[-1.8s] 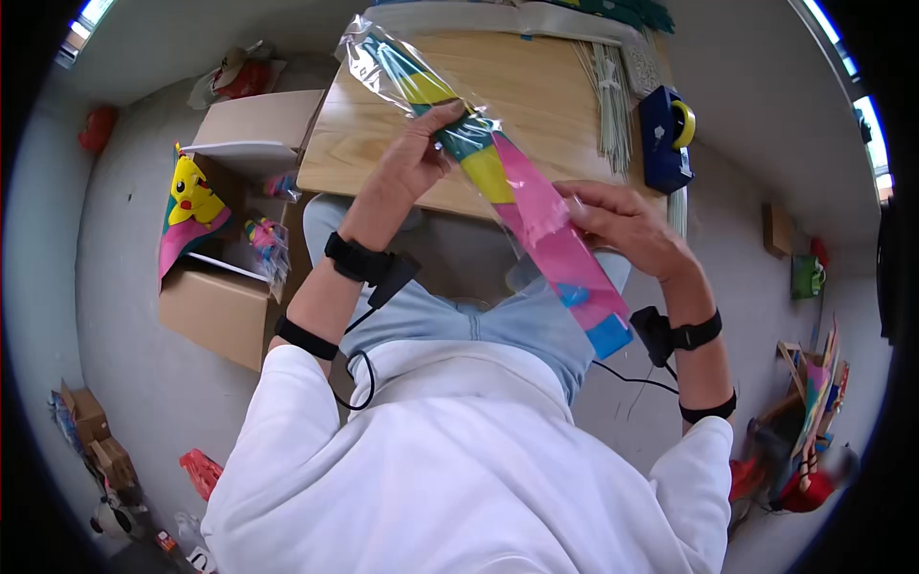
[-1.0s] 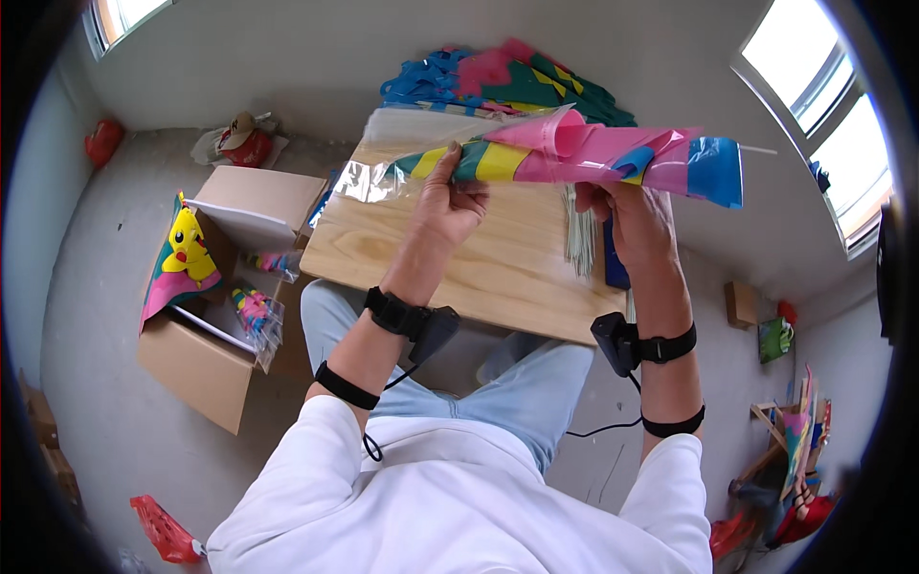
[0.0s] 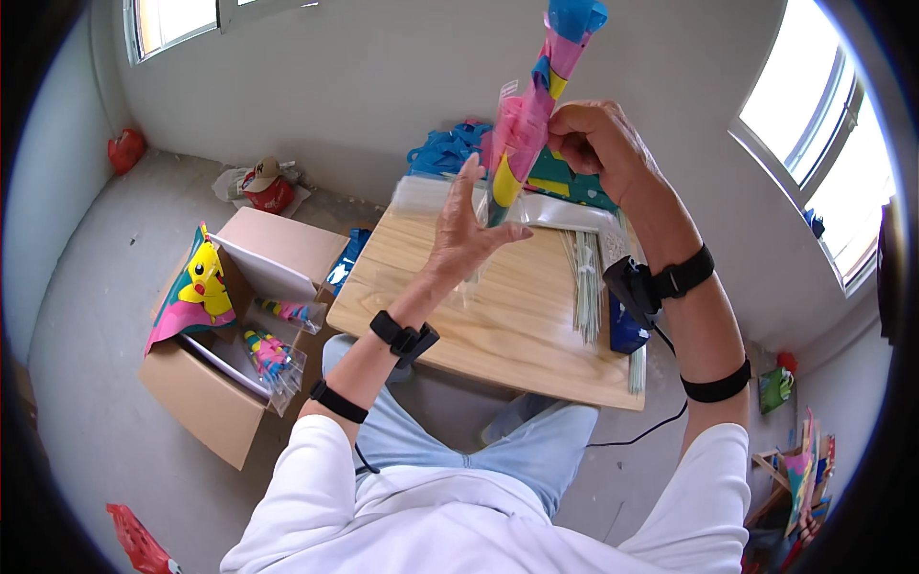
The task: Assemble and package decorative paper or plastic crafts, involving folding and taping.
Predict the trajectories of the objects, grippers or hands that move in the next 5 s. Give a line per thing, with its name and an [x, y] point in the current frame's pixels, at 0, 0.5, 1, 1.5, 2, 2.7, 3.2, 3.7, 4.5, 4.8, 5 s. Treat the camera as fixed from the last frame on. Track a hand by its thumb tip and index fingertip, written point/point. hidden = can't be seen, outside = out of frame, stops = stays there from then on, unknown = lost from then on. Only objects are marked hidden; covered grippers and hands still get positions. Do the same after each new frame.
rolled colorful kite in clear plastic sleeve: [523, 141] [537, 152] [526, 182] [540, 175] [512, 184] [450, 250] [449, 255] [456, 274] stops
left hand: [511, 199]/[485, 167] [521, 215]/[518, 200] [518, 245]/[471, 168] [479, 257]/[475, 223] [427, 156]/[432, 145] [440, 256]/[454, 255] [450, 262]/[438, 260] [446, 280]/[438, 280] [445, 305]/[444, 294] [460, 338]/[461, 326] [458, 342]/[460, 328]
right hand: [552, 118]/[552, 139] [581, 142]/[581, 140] [608, 1]/[614, 14] [687, 27]/[684, 39] [673, 252]/[666, 255] [503, 324]/[498, 328] [479, 393]/[476, 399] [463, 393]/[460, 399] [478, 363]/[481, 365] [479, 366]/[480, 361] [476, 366]/[473, 363]

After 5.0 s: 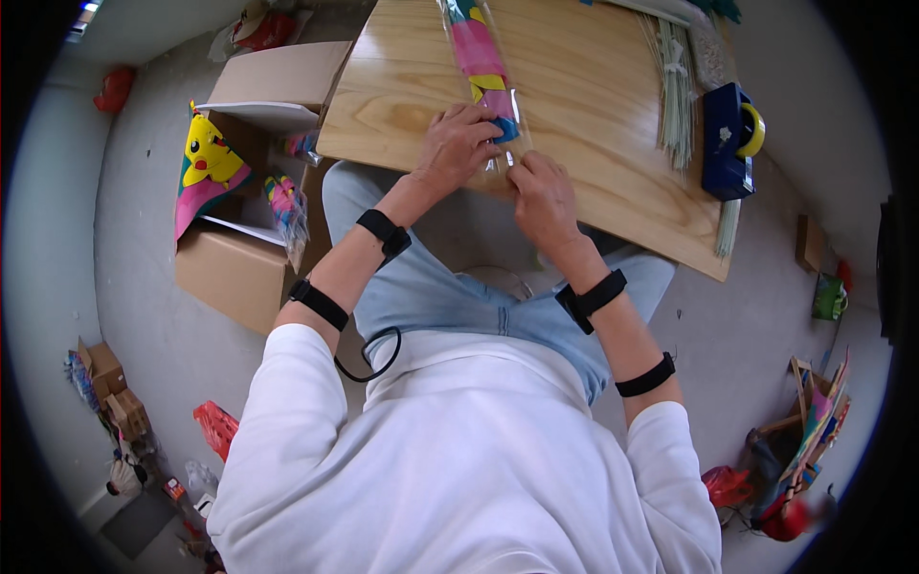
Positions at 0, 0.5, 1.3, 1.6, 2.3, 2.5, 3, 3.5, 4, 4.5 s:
left hand: [495, 152]/[496, 133] [499, 155]/[499, 137] [490, 211]/[491, 170] [489, 205]/[498, 178] [487, 169]/[484, 168] [483, 172]/[478, 169] [492, 207]/[502, 171] [488, 222]/[496, 165] [479, 228]/[490, 165] [473, 190]/[476, 159]
right hand: [521, 187]/[516, 182] [521, 219]/[518, 214] [529, 203]/[523, 173] [532, 201]/[521, 164] [528, 162]/[536, 159] [524, 164]/[536, 158] [525, 166]/[538, 153] [498, 225]/[512, 165] [534, 192]/[556, 143] [541, 148]/[538, 130]

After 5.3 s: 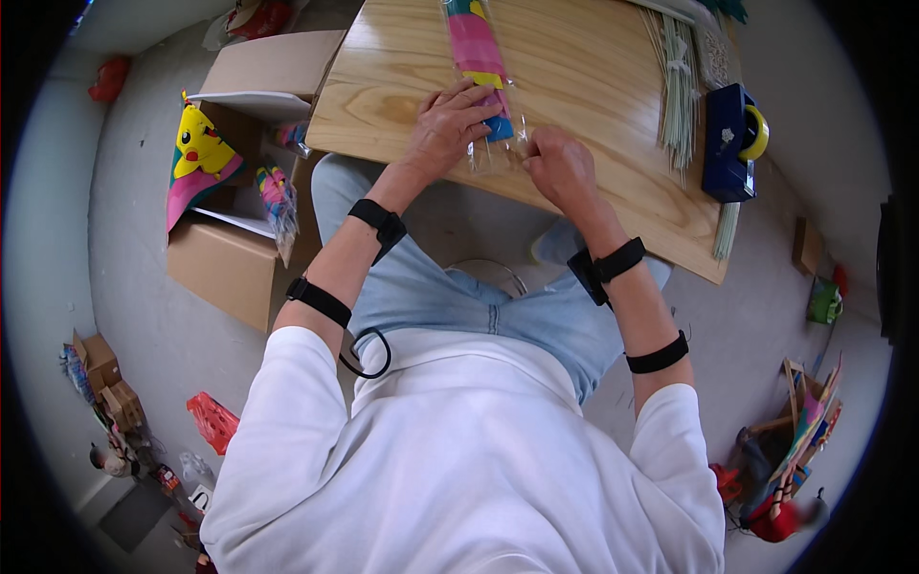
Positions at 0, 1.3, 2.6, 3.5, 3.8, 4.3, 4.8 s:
left hand: [487, 129]/[498, 107] [477, 138]/[485, 117] [485, 159]/[480, 153] [483, 178]/[480, 166] [477, 186]/[469, 180] [474, 168]/[466, 170] [472, 163]/[463, 163]
right hand: [530, 159]/[534, 152] [557, 168]/[543, 146] [537, 175]/[535, 171] [537, 174]/[533, 172] [535, 173]/[535, 169] [527, 161]/[535, 156] [521, 159]/[535, 151]

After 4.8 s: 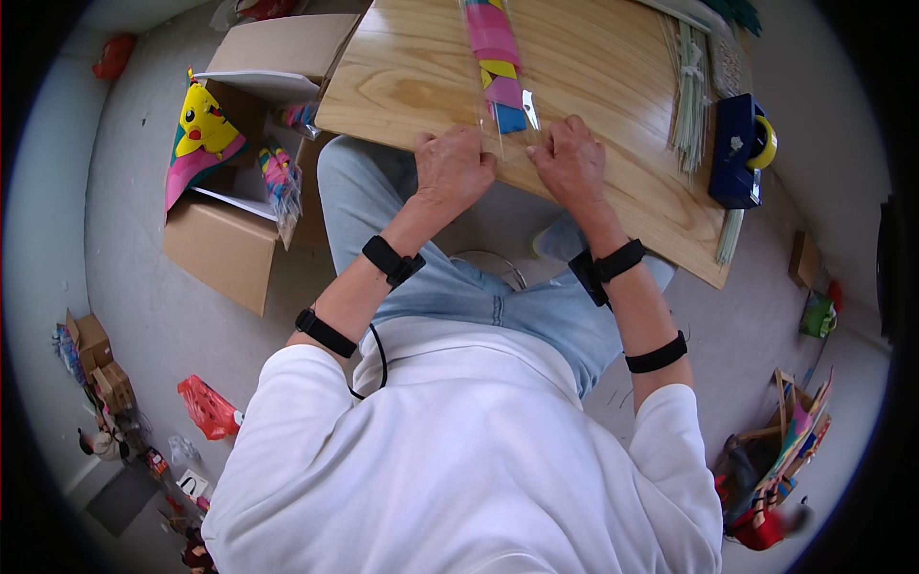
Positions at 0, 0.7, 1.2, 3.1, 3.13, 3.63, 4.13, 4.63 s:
rolled colorful kite in clear plastic sleeve: [494, 43] [494, 41] [519, 50] hidden hidden hidden hidden hidden
left hand: [483, 152]/[475, 152] [487, 207]/[506, 152] [460, 213]/[475, 162] [398, 116]/[387, 101] [400, 115]/[387, 99] [386, 132]/[373, 114] [390, 127]/[377, 109] [398, 122]/[384, 106]
right hand: [532, 152]/[547, 145] [506, 194]/[521, 143] [525, 211]/[552, 160] [718, 25]/[723, 20] [720, 22]/[725, 14] [722, 14]/[735, 14] outside [742, 4]/[753, 12]

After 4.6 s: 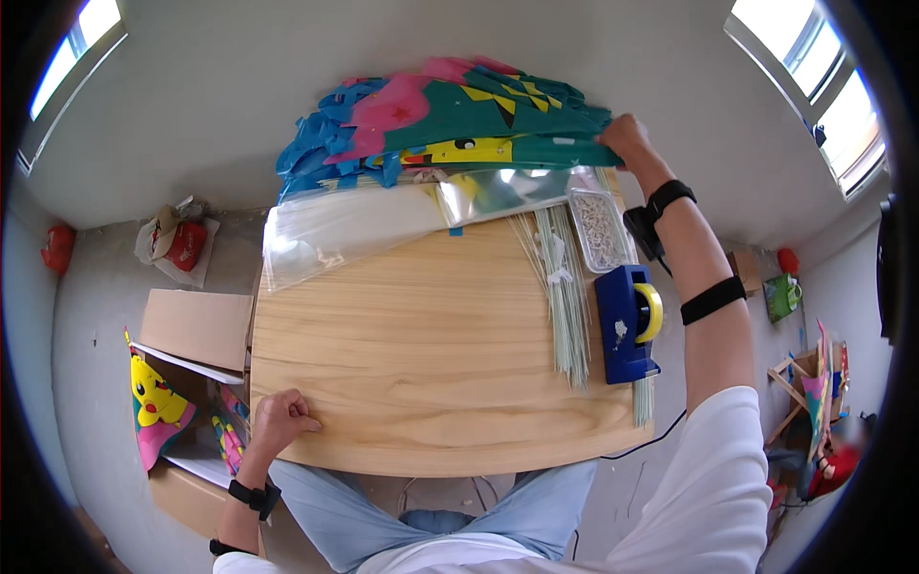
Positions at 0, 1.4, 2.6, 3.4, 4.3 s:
Pikachu kite with blue ribbon tails: [445, 115] [486, 61] hidden [385, 377] [355, 329]
left hand: [318, 429]/[301, 417] [321, 427]/[305, 416] [313, 451]/[371, 403] [369, 430]/[378, 426] [383, 451]/[372, 430]
right hand: [593, 136]/[607, 135] outside unknown

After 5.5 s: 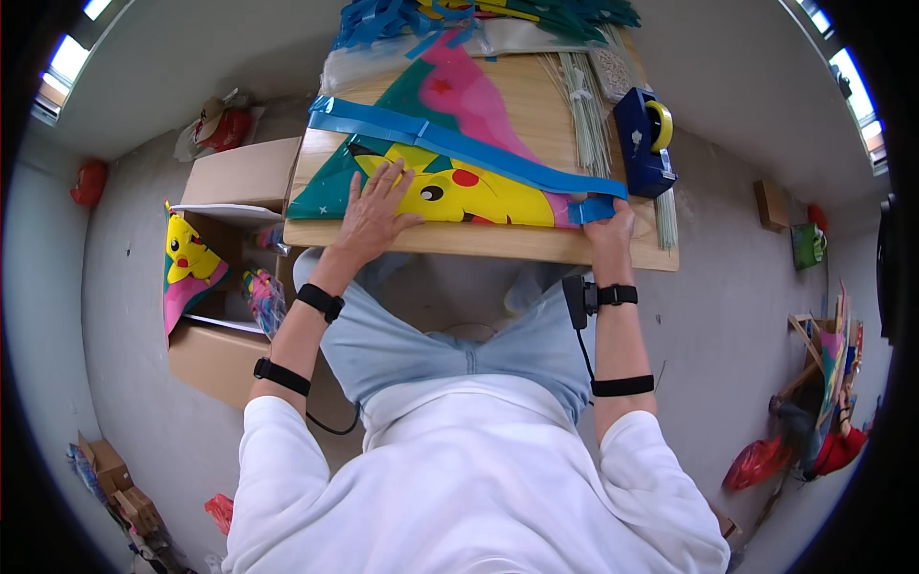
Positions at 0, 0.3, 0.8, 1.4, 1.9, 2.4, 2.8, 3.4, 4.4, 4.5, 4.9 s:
left hand: [421, 219]/[408, 170] [447, 230]/[446, 188] [444, 230]/[443, 188] [443, 240]/[443, 195] [359, 151]/[343, 138] [359, 157]/[345, 150] [359, 152]/[352, 151] [355, 153]/[343, 160] [445, 241]/[457, 222] stops
right hand: [616, 197]/[608, 185] [670, 209]/[660, 190] [789, 323]/[783, 308] [778, 169]/[763, 155] [595, 157]/[587, 163] [611, 172]/[629, 173] [486, 238]/[493, 200] [469, 250]/[488, 207] [593, 221]/[596, 234] [596, 210]/[602, 224] [538, 205]/[537, 205]

